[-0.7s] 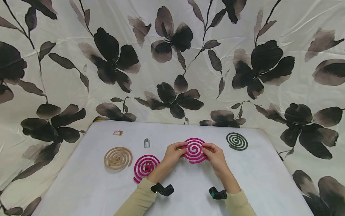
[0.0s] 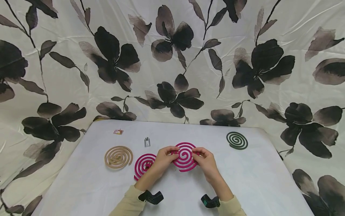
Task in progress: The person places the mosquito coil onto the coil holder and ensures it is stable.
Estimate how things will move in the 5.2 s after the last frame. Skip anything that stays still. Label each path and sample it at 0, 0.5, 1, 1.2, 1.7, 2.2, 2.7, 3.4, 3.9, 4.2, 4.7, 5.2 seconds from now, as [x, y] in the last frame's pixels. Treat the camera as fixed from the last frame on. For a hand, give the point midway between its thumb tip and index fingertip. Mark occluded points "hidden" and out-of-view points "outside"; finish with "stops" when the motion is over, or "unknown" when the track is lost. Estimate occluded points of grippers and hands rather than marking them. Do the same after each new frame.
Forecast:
magenta spiral mosquito coil: [184, 157] [178, 162] [173, 164] [171, 166] [166, 166] [162, 166] [154, 160] [149, 144] [147, 137] [146, 133] [144, 126] [145, 124]
left hand: [175, 151] [169, 155] [164, 156] [163, 157] [159, 159] [155, 158] [147, 153] [141, 139] [140, 131] [139, 128] [136, 121] [139, 119]
right hand: [187, 151] [181, 157] [174, 162] [171, 162] [165, 161] [160, 161] [152, 155] [148, 140] [147, 133] [145, 129] [142, 123] [143, 122]

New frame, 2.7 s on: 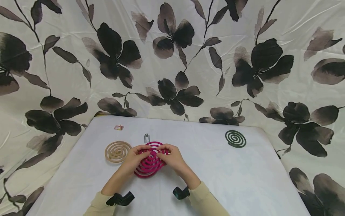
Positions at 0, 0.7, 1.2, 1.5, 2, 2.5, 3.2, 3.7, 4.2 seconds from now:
magenta spiral mosquito coil: [153, 156] [149, 140] [147, 133] [146, 129] [144, 123] [145, 121] [146, 126] [146, 128] [145, 129]
left hand: [146, 149] [141, 135] [140, 127] [139, 124] [137, 118] [139, 116] [140, 122] [139, 124] [139, 126]
right hand: [152, 151] [148, 136] [147, 129] [145, 125] [143, 119] [144, 118] [144, 123] [144, 124] [143, 126]

